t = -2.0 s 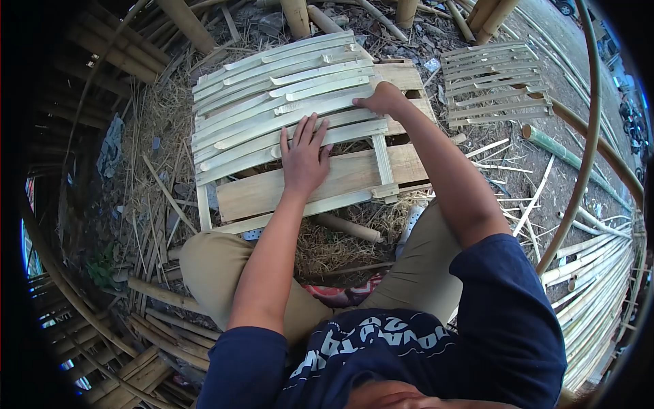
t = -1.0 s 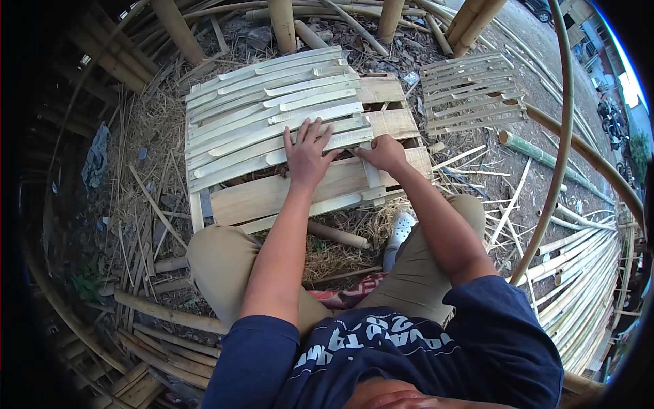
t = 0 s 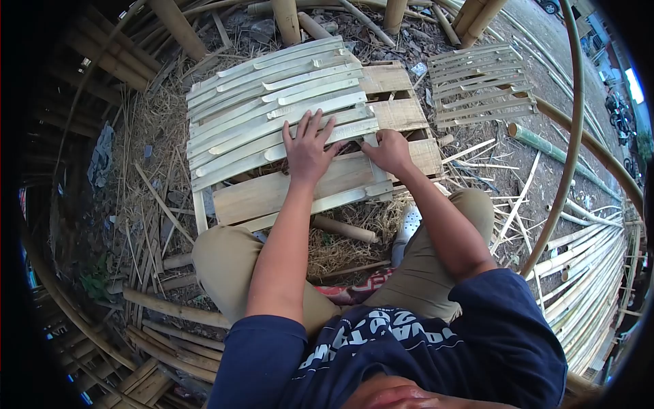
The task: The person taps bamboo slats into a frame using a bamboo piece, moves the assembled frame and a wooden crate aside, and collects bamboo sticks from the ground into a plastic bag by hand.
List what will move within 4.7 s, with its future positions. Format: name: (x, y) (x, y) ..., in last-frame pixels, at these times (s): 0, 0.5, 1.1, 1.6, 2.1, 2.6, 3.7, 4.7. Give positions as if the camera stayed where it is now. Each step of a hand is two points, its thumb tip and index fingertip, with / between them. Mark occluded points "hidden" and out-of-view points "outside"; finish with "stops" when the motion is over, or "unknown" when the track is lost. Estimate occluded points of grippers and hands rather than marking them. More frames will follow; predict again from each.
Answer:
left hand: (343, 142)/(333, 120) (341, 143)/(329, 118) (364, 175)/(362, 148) (376, 200)/(390, 175) (382, 192)/(387, 173) (380, 199)/(386, 169) (305, 164)/(295, 126) (194, 139)/(193, 147)
right hand: (363, 146)/(377, 147) (361, 146)/(377, 146) (367, 149)/(380, 154) (364, 150)/(379, 150) (363, 141)/(385, 151) (364, 143)/(382, 144) (347, 94)/(367, 100) (348, 86)/(365, 97)

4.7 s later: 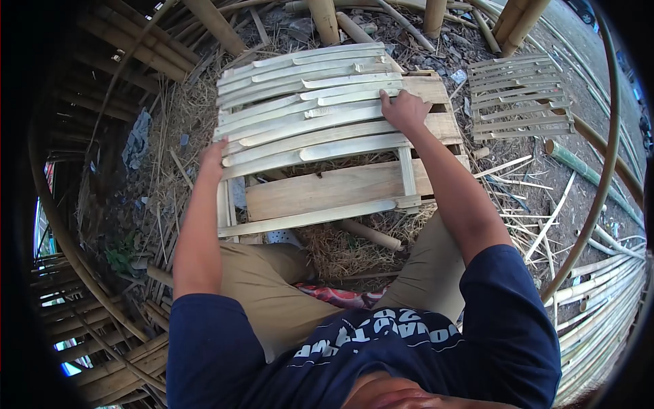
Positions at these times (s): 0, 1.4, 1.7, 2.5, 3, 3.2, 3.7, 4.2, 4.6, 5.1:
bamboo slat frame: (311, 131) (303, 134) (306, 128) (306, 129) (308, 127) (306, 126) (294, 123) (292, 123) (294, 123) (300, 126)
left hand: (228, 136)/(227, 142) (212, 143)/(215, 144) (227, 149)/(225, 153) (232, 150)/(229, 155) (232, 148)/(226, 155) (222, 144)/(229, 149) (184, 128)/(197, 129) (181, 132)/(192, 131) (196, 128)/(200, 130) (221, 142)/(218, 142)
right hand: (383, 94)/(400, 105) (365, 99)/(394, 110) (365, 100)/(392, 101) (363, 101)/(394, 102) (365, 99)/(393, 108) (367, 95)/(393, 108) (378, 70)/(399, 92) (380, 29)/(383, 53) (368, 42)/(389, 54) (369, 39)/(384, 49)

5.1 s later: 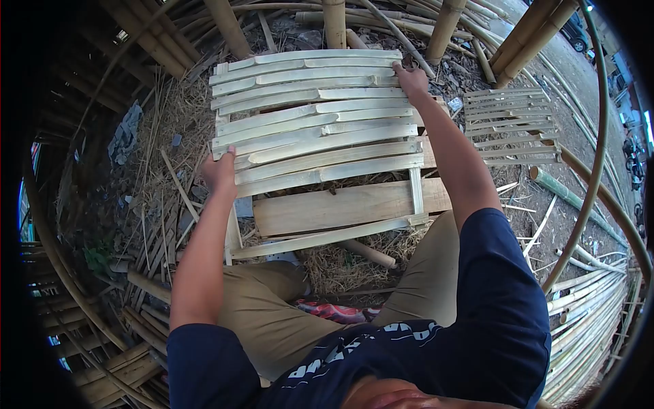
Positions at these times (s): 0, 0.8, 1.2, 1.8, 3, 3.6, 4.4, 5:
bamboo slat frame: (317, 141) (318, 140) (315, 142) (285, 147) (165, 222) (160, 232) (151, 267) (139, 280)
left hand: (232, 147)/(228, 147) (226, 155)/(224, 152) (229, 159)/(226, 160) (192, 159)/(191, 158) (181, 219)/(123, 202) (145, 210)/(108, 208) (101, 260)/(106, 260) (97, 302)/(98, 295)
right hand: (392, 64)/(401, 75) (399, 34)/(416, 50) (389, 55)/(405, 63) (375, 53)/(385, 58) (114, 191)/(116, 168) (247, 253)/(238, 236) (224, 269)/(210, 260) (124, 233)/(116, 232)

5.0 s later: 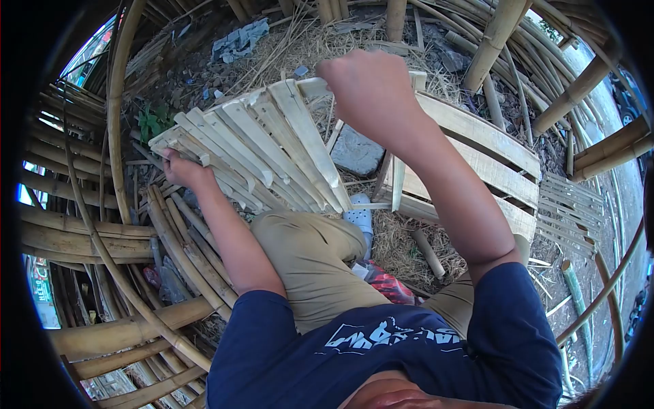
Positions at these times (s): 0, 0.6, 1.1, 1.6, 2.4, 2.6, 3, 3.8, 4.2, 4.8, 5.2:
bamboo slat frame: (274, 148) (244, 149) (276, 135) (268, 136) (188, 158) (179, 167) (196, 203) (215, 227) (219, 223) stops
wooden crate: (468, 164) (468, 164) (468, 164) (468, 164) (468, 164) (468, 164) (468, 164) (468, 164) (468, 164) (470, 167) (471, 129)
left hand: (166, 146)/(170, 141) (141, 180)/(140, 172) (193, 161)/(185, 153) (202, 152)/(199, 150) (124, 177)/(135, 181) (133, 198)/(154, 206) (175, 243)/(190, 244) (196, 247)/(203, 247) (366, 71)/(348, 53) (427, 132)/(388, 122) (389, 111)/(383, 137)
right hand: (351, 90)/(335, 83) (325, 103)/(314, 94) (363, 66)/(348, 55) (359, 160)/(357, 140) (355, 189)/(352, 171) (361, 191)/(358, 173) (375, 197)/(373, 181) (462, 199)/(463, 190) (475, 178)/(488, 152) (487, 178)/(491, 155) (505, 149)/(509, 113)

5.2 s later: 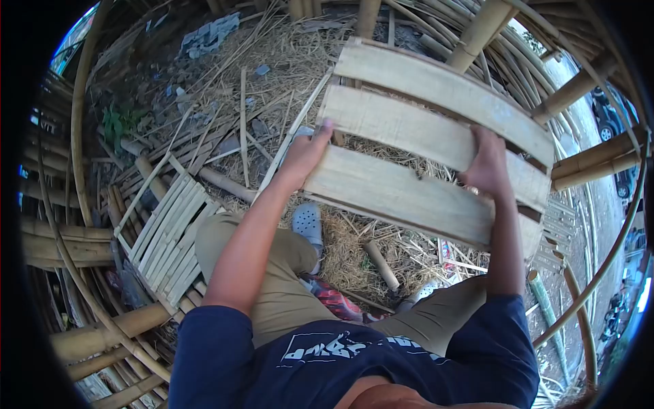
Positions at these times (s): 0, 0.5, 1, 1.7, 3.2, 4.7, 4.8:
wooden crate: (429, 141) (321, 66) (268, 81) (275, 90) stops
black plastic bag: hidden hidden hidden hidden (562, 300) (389, 160) (391, 157)
left hand: (329, 122)/(325, 149) (222, 115)/(239, 127) (227, 99)/(229, 117) (361, 177)/(363, 145) (540, 298)/(552, 239) (377, 162)/(373, 162) (381, 159)/(378, 160)
right hand: (465, 167)/(473, 127) (363, 63)/(339, 14) (353, 50)/(354, 23) (508, 323)/(508, 324) (583, 288)/(589, 281) (389, 160)/(388, 160) (379, 172)/(378, 171)

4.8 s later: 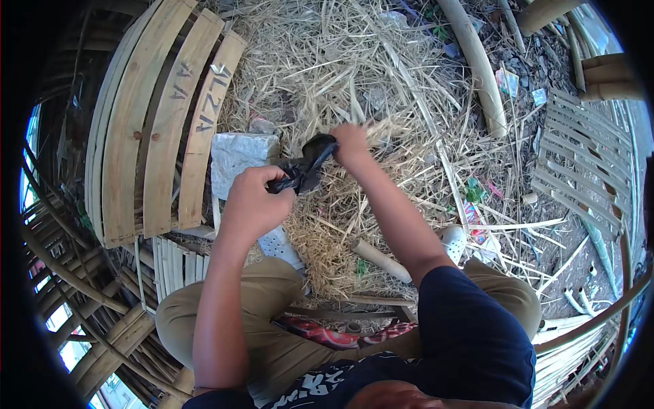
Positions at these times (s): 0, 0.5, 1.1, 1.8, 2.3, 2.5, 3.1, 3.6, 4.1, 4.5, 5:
left hand: (285, 191)/(284, 188) (284, 175)/(288, 190) (295, 179)/(302, 191) (298, 175)/(301, 188) (294, 172)/(304, 162) (295, 169)/(304, 159) (283, 171)/(292, 160) (283, 171)/(291, 156) (289, 174)/(298, 163) (285, 178)/(295, 161) (283, 177)/(292, 162)
right hand: (336, 147)/(337, 145) (368, 122)/(371, 112) (358, 100)/(361, 93) (364, 94)/(366, 94) (365, 107)/(367, 103) (327, 144)/(324, 139) (305, 171)/(303, 168) (317, 137)/(313, 131) (366, 91)/(377, 85) (368, 85)/(376, 85) (365, 93)/(365, 97)

